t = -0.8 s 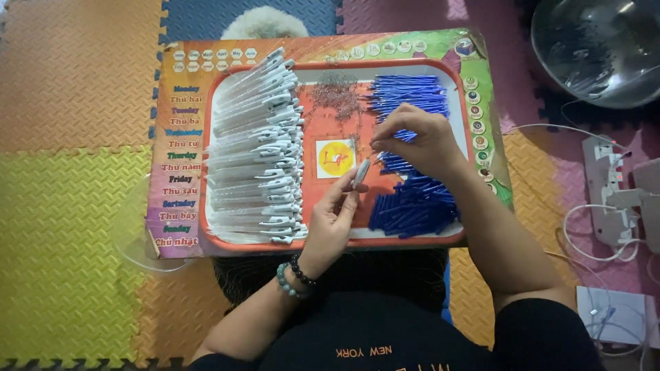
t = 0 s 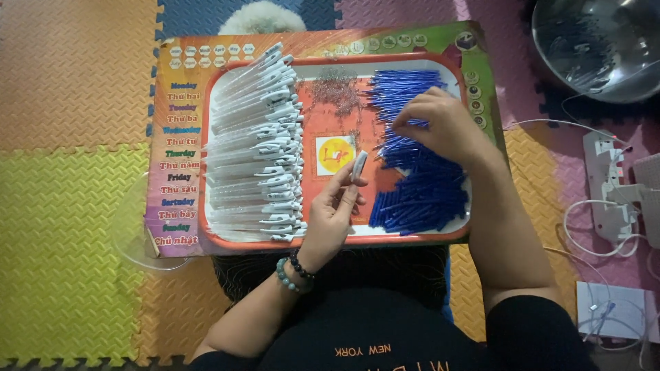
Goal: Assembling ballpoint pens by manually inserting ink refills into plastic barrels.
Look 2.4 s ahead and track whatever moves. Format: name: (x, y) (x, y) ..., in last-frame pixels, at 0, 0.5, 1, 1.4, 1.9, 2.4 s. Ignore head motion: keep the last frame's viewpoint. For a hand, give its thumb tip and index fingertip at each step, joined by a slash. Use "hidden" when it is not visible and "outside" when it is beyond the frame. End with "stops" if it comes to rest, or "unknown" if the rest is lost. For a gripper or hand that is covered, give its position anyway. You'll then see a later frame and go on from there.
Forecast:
blue ink refill: hidden (395, 114) (380, 139) (365, 166) (353, 169) (357, 174)
small blue pen plunger: hidden hidden hidden hidden (424, 151) (390, 130)
right hand: (395, 133)/(399, 127) (408, 102)/(401, 106) (399, 115)/(395, 117) (377, 151)/(363, 148) (427, 157)/(431, 143) (397, 117)/(392, 107)

